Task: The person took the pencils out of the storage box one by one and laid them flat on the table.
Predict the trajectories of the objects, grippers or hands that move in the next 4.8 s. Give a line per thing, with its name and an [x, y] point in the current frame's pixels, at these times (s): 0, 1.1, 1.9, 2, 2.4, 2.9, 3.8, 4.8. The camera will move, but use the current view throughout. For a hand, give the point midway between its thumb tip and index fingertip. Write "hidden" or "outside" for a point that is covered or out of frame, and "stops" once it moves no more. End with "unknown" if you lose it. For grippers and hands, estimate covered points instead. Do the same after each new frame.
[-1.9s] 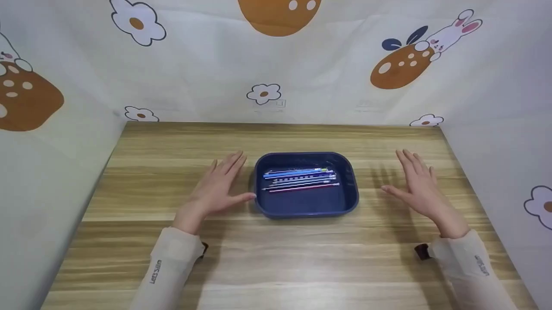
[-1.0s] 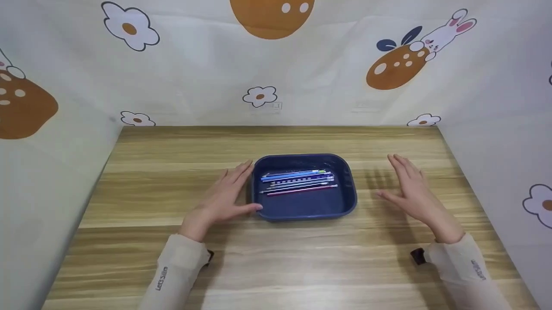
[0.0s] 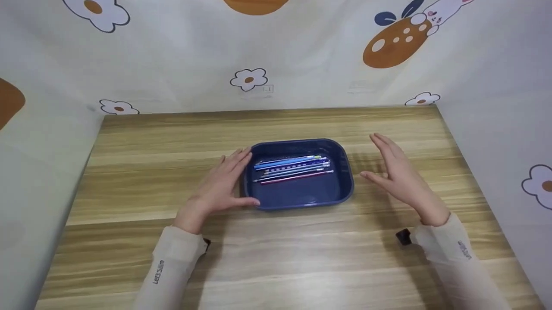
right hand: [363, 156] [335, 158] [317, 163] [315, 164] [306, 166] [297, 169] [289, 183] [290, 184]

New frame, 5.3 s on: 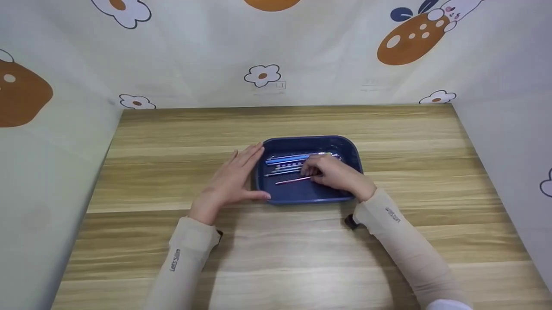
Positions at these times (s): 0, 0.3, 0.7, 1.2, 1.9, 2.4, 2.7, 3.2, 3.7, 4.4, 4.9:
red pencil: [310, 177] [310, 178] [309, 177] [311, 173] [322, 170] [357, 177] [379, 184] [402, 188] [399, 192] [401, 191] [404, 189]
right hand: [304, 179] [305, 179] [304, 179] [305, 175] [323, 172] [356, 180] [377, 187] [400, 193] [395, 195] stops

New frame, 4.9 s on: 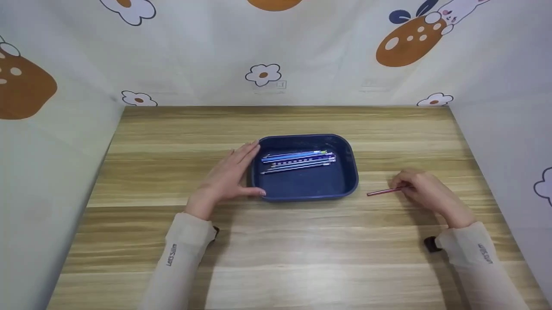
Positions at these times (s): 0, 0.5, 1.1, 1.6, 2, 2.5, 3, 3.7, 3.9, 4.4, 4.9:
right hand: [393, 191] [392, 191] [392, 190] [386, 185] [375, 181] [354, 175] [326, 172] [300, 174] [296, 175] stops

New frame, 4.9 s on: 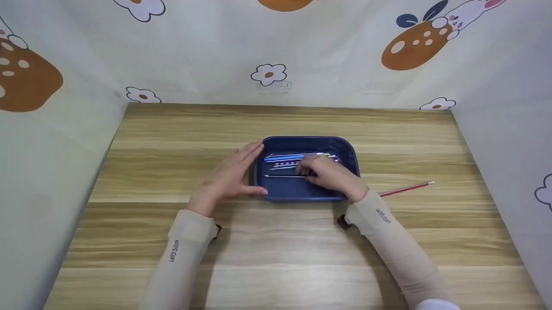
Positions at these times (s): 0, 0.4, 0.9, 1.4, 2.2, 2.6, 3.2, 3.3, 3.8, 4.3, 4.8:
black pencil: [298, 177] [299, 176] [302, 175] [311, 174] [347, 171] [368, 172] [386, 173] [388, 173] [398, 174] [395, 179] [395, 178]
right hand: [299, 178] [299, 177] [303, 175] [313, 175] [349, 173] [368, 175] [386, 175] [388, 175] [396, 177] [391, 180] [391, 180]

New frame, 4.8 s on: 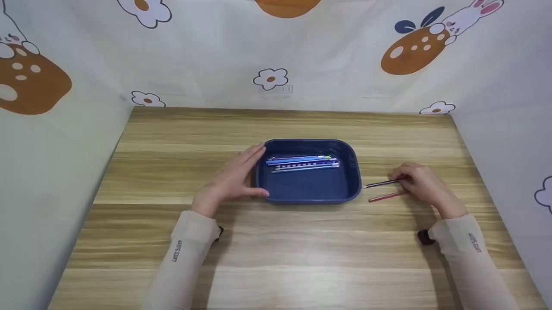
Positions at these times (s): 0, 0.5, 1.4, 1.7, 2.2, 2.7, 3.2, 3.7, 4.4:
right hand: [391, 183] [392, 180] [379, 174] [370, 172] [350, 170] [330, 170] [312, 172] [300, 174] [301, 175]

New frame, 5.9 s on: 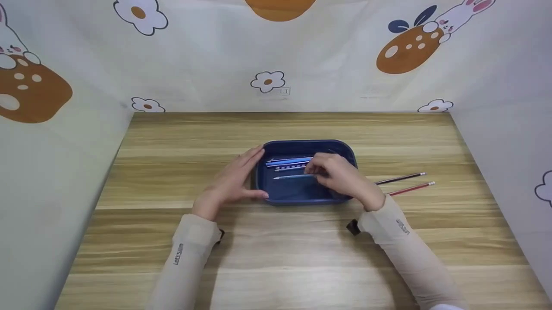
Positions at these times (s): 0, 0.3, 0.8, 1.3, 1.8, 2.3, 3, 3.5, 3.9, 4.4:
light blue pencil: [309, 176] [309, 176] [314, 174] [326, 173] [342, 172] [362, 170] [389, 168] stops
right hand: [308, 176] [308, 176] [314, 176] [325, 174] [341, 174] [360, 172] [385, 170] [391, 170] [385, 168] [382, 170]

